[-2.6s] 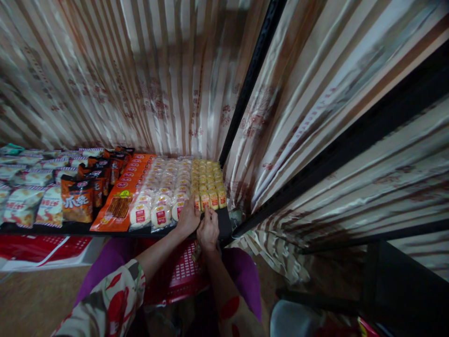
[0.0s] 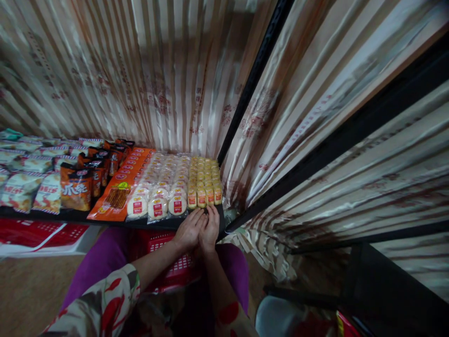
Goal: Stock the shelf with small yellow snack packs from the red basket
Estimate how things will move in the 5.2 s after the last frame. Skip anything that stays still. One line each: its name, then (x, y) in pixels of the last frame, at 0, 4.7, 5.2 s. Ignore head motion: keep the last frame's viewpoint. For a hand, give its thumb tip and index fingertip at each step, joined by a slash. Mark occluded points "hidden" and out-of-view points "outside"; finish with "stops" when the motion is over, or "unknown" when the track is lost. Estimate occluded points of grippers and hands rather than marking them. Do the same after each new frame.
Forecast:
right hand: (208, 217)/(207, 206) (187, 250)/(181, 243) (184, 251)/(181, 243)

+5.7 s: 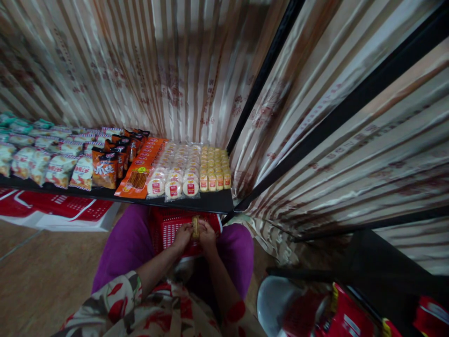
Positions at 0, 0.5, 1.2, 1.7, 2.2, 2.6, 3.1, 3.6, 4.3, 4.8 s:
small yellow snack pack: (196, 227) (195, 225) (194, 228) (193, 228) (192, 230) (191, 232) (197, 227) (204, 219) (209, 205) (215, 200)
left hand: (197, 229)/(196, 229) (199, 230)/(198, 231) (195, 234)/(195, 233) (191, 233)/(193, 230) (188, 233)/(193, 231) (187, 233)/(192, 233) (197, 224)/(196, 232) (207, 212)/(203, 223) (208, 210)/(206, 213) (213, 201)/(212, 204)
right hand: (199, 226)/(196, 222) (199, 225)/(195, 222) (200, 227)/(196, 221) (200, 228)/(197, 221) (201, 232)/(195, 220) (199, 235)/(190, 223) (196, 234)/(195, 220) (202, 224)/(203, 214) (209, 214)/(212, 206) (215, 208)/(221, 199)

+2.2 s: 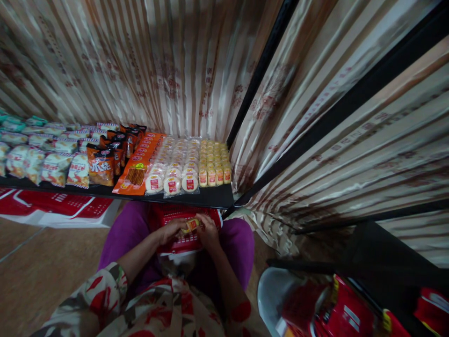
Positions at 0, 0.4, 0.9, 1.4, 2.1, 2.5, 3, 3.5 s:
small yellow snack pack: (192, 226) (191, 228) (197, 223) (204, 215) (209, 201) (215, 195) (224, 186) (230, 181)
left hand: (188, 228)/(193, 227) (187, 229)/(192, 229) (196, 220)/(196, 228) (207, 208)/(202, 219) (208, 206)/(206, 209) (213, 197)/(212, 200) (221, 189)/(221, 189) (228, 184)/(228, 184)
right hand: (201, 227)/(195, 215) (200, 230)/(190, 219) (196, 230)/(195, 216) (202, 220)/(203, 210) (209, 209)/(212, 201) (215, 203)/(221, 194) (215, 205)/(222, 191) (220, 201)/(227, 188)

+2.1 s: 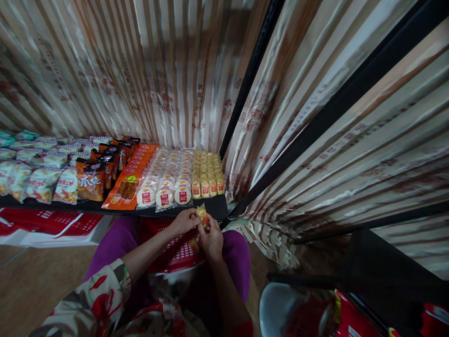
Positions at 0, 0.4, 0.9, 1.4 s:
small yellow snack pack: (201, 213) (207, 207) (216, 197) (222, 192)
left hand: (200, 219)/(198, 222) (205, 209)/(204, 212) (214, 200)/(214, 201) (221, 195)/(221, 195)
right hand: (202, 223)/(205, 214) (207, 216)/(214, 206) (208, 218)/(215, 203) (213, 213)/(220, 199)

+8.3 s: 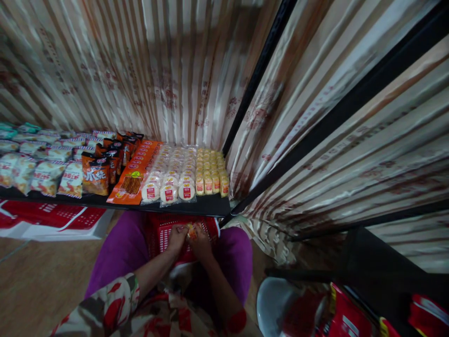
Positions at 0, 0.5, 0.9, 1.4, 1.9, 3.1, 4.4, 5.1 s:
small yellow snack pack: (192, 231) (195, 229) (199, 226) (203, 220) (208, 208) (216, 191) (218, 187) (218, 186)
left hand: (188, 227)/(184, 228) (191, 224)/(188, 224) (195, 221)/(192, 221) (199, 215)/(197, 214) (205, 204)/(205, 201) (212, 190)/(213, 185) (215, 186)/(214, 181) (214, 195)/(216, 192)
right hand: (191, 237)/(191, 224) (192, 232)/(196, 221) (196, 230)/(199, 219) (202, 225)/(205, 213) (208, 214)/(212, 202) (214, 210)/(216, 196) (220, 196)/(226, 186) (218, 196)/(224, 186)

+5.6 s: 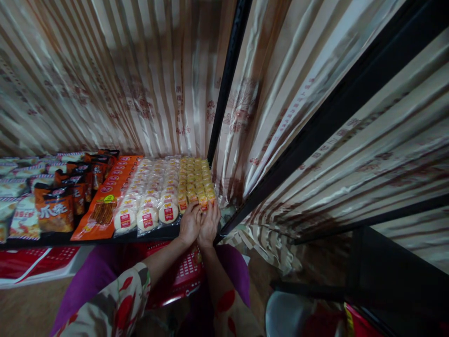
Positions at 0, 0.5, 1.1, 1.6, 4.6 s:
right hand: (205, 213)/(210, 201) (204, 214)/(210, 201) (204, 214)/(210, 202) (207, 218)/(209, 205) (184, 259)/(182, 262)

